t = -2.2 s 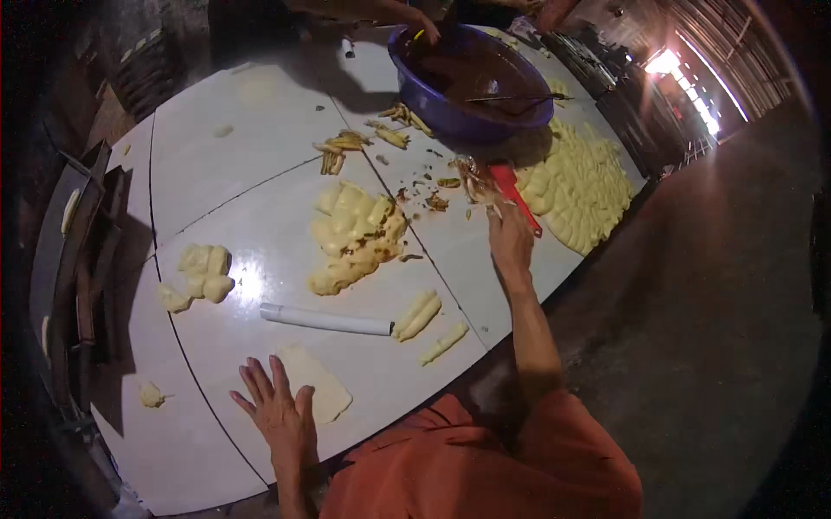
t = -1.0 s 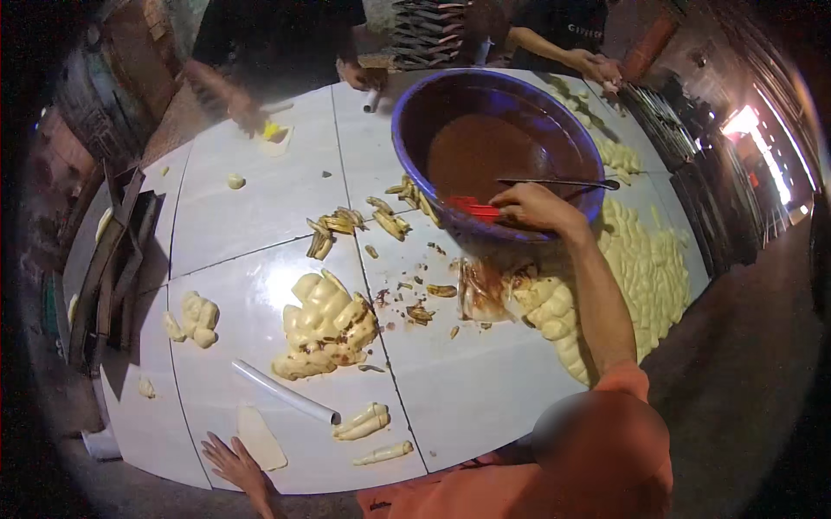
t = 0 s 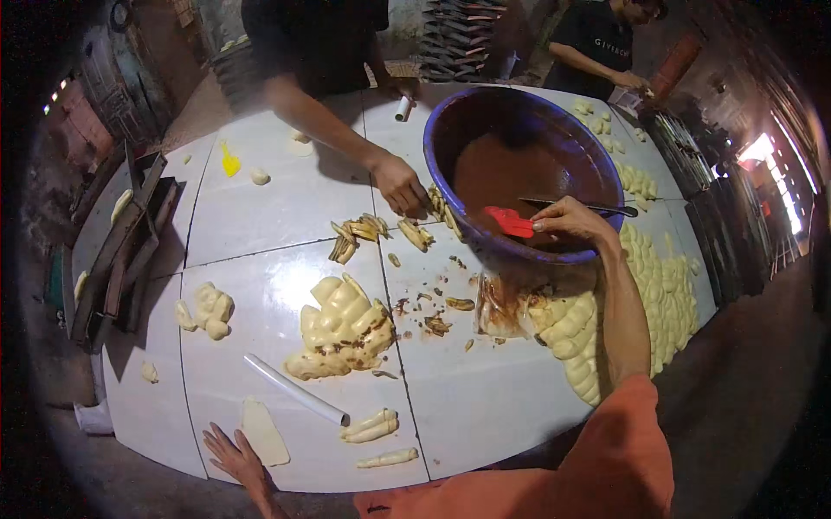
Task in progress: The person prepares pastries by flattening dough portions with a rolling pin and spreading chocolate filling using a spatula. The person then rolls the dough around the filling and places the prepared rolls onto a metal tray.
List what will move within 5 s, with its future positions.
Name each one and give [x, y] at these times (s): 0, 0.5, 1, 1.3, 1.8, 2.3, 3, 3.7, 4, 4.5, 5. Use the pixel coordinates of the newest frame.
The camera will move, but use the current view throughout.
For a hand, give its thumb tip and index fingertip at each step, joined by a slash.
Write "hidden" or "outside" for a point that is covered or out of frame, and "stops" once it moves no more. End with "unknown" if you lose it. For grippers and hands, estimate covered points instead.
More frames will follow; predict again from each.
red spatula: [515, 223] [513, 231] [317, 422] [283, 438] [296, 440] [286, 442] [478, 292] [523, 244] [562, 235] [482, 192] [570, 239]
right hand: [533, 225]/[530, 221] [532, 232]/[529, 230] [341, 415]/[338, 403] [307, 445]/[303, 434] [317, 451]/[317, 437] [314, 451]/[314, 440] [493, 328]/[495, 309] [519, 268]/[530, 249] [576, 271]/[573, 247] [522, 185]/[505, 171] [599, 233]/[590, 222]

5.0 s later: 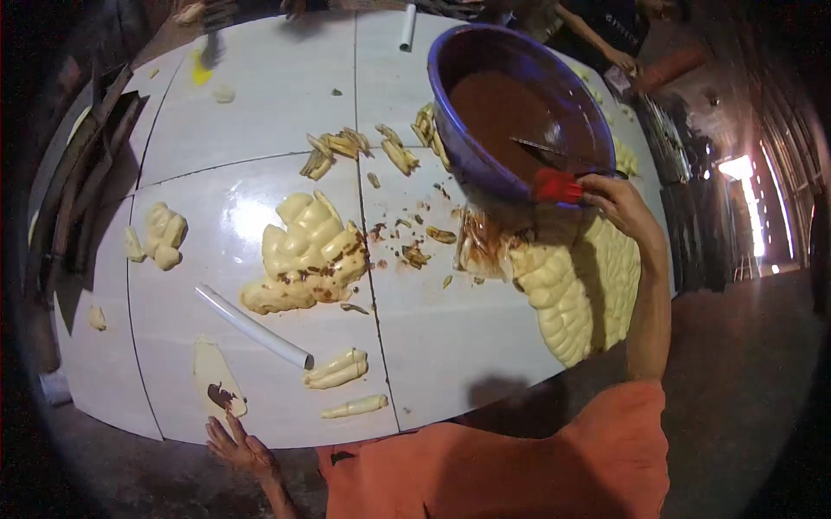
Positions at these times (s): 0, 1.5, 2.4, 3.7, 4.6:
red spatula: [562, 188] [479, 310] [517, 260] [397, 299] [505, 315]
chocolate-stained clear plastic bag: [483, 245] [483, 245] [483, 245] [500, 238] [523, 241]
short browned banana piece: [414, 256] [421, 301] [392, 302] stops
left hand: [248, 430]/[227, 408] [408, 304]/[418, 287] [464, 221]/[438, 216] [494, 202]/[485, 212] [503, 215]/[497, 220]
right hand: [593, 188]/[585, 176] [500, 316]/[501, 309] [522, 280]/[525, 275] [414, 341]/[413, 329] [502, 337]/[507, 329]

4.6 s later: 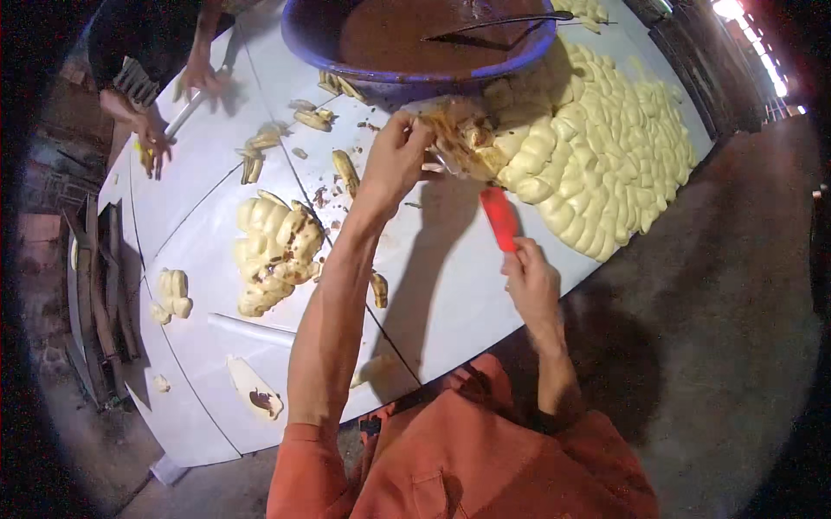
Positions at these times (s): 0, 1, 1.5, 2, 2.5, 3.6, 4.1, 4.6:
red spatula: [503, 224] [468, 114] [476, 184] [526, 183] [530, 196] [432, 312] [461, 298] [453, 304]
chocolate-stained clear plastic bag: [457, 136] [445, 240] [442, 249] [439, 241] [412, 245] [425, 280] [421, 288] [419, 292]
left hand: [424, 119]/[429, 127] [411, 290]/[415, 295] [424, 296]/[428, 280] [408, 238]/[427, 222] [388, 283]/[374, 263] [420, 319]/[438, 320] [424, 325]/[431, 329] [411, 325]/[430, 337]
right hand: [507, 250]/[512, 239] [471, 128]/[490, 122] [460, 211]/[469, 203] [507, 202]/[510, 211] [501, 229]/[508, 209] [455, 335]/[448, 309] [475, 324]/[474, 300] [473, 327]/[468, 305]

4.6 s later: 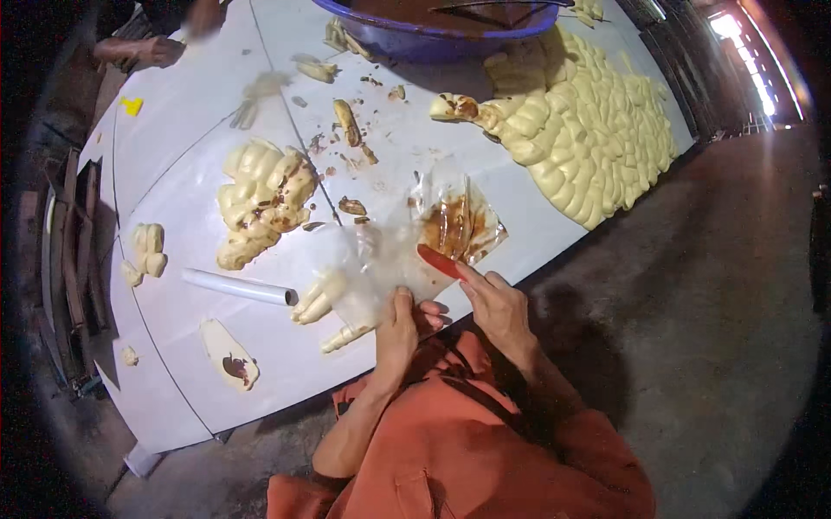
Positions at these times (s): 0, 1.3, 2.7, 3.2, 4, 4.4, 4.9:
red spatula: [444, 263] [447, 261] [504, 225] [446, 266] [462, 223] [469, 253] [493, 231]
chocolate-stained clear plastic bag: [409, 250] [411, 263] [404, 263] [403, 266] [397, 289] [393, 288] [386, 295]
left hand: [401, 282]/[420, 297] [403, 300]/[420, 308] [395, 306]/[409, 313] [395, 316]/[408, 321] [396, 348]/[397, 334] [376, 345]/[390, 337] [358, 355]/[365, 330]
right hand: [465, 288]/[460, 265] [474, 281]/[465, 254] [513, 255]/[511, 233] [478, 275]/[468, 252] [474, 246]/[473, 219] [495, 261]/[488, 239] [511, 245]/[507, 228]

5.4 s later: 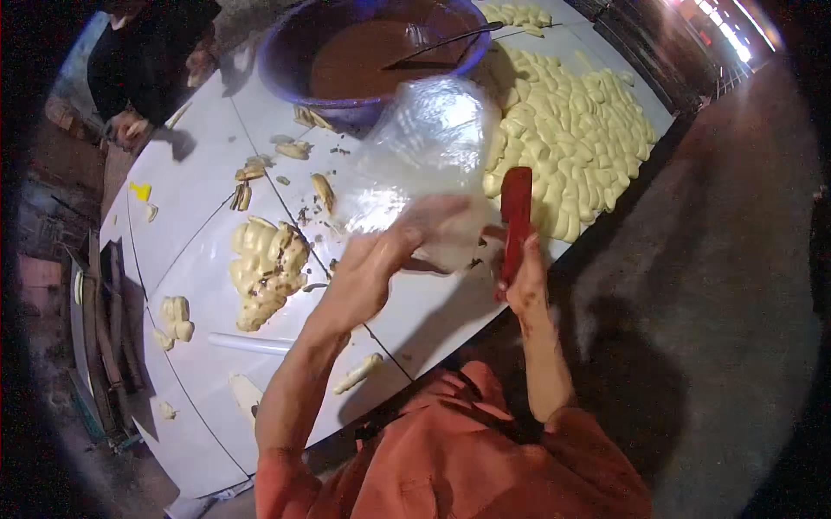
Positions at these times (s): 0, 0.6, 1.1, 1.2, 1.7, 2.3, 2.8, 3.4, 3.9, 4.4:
red spatula: [515, 221] [558, 123] [567, 186] [566, 193] [550, 194] [549, 195] [593, 224] [500, 253] [461, 196] [472, 215]
chocolate-stained clear plastic bag: [422, 162] [516, 120] stops
left hand: [408, 231]/[443, 210] [424, 178]/[412, 172] [460, 181]/[437, 173] [456, 182]/[432, 170] [454, 181]/[432, 174] [389, 232]/[386, 228] [504, 368]/[506, 366] [397, 299]/[395, 284] [361, 329]/[357, 314] [390, 312]/[385, 296]
right hand: [528, 224]/[507, 214] [545, 123]/[548, 124] [552, 190]/[550, 188] [548, 198]/[547, 196] [534, 203]/[531, 202] [537, 204]/[533, 208] [577, 231]/[568, 240] [495, 272]/[503, 274] [480, 207]/[490, 207] [489, 225]/[503, 229]

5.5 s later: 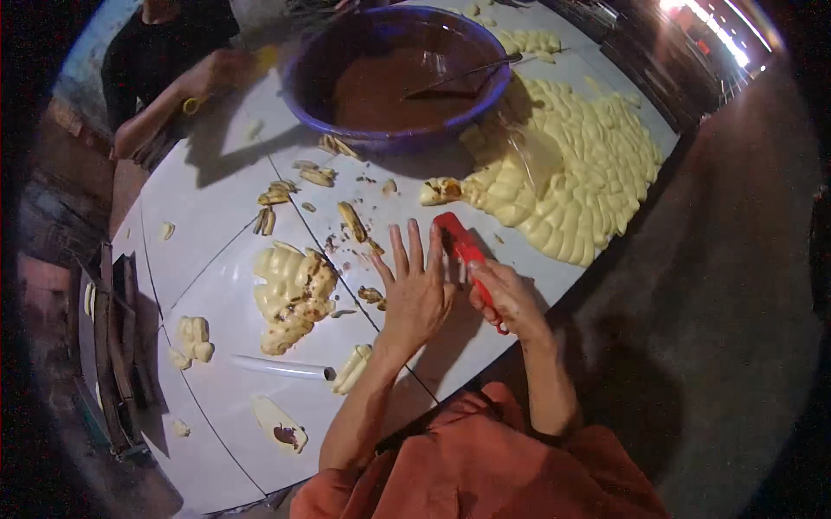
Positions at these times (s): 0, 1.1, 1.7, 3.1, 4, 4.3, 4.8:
red spatula: [466, 252] [469, 296] [485, 241] [348, 215] [422, 248] [441, 231] [459, 214]
curved browned banana slice: [392, 304] [392, 304] [392, 304] hidden [396, 308] [371, 257] [358, 237]
left hand: [449, 277]/[427, 223] [368, 323]/[357, 263] [356, 348]/[337, 307] [384, 287]/[371, 268] [389, 314]/[387, 304] [356, 265]/[358, 252] [418, 252]/[402, 243]
right hand: [472, 257]/[471, 276] [480, 316]/[493, 320] [488, 262]/[498, 261] [367, 207]/[381, 206] [435, 236]/[445, 231] [457, 230]/[472, 230] [472, 221]/[483, 222]

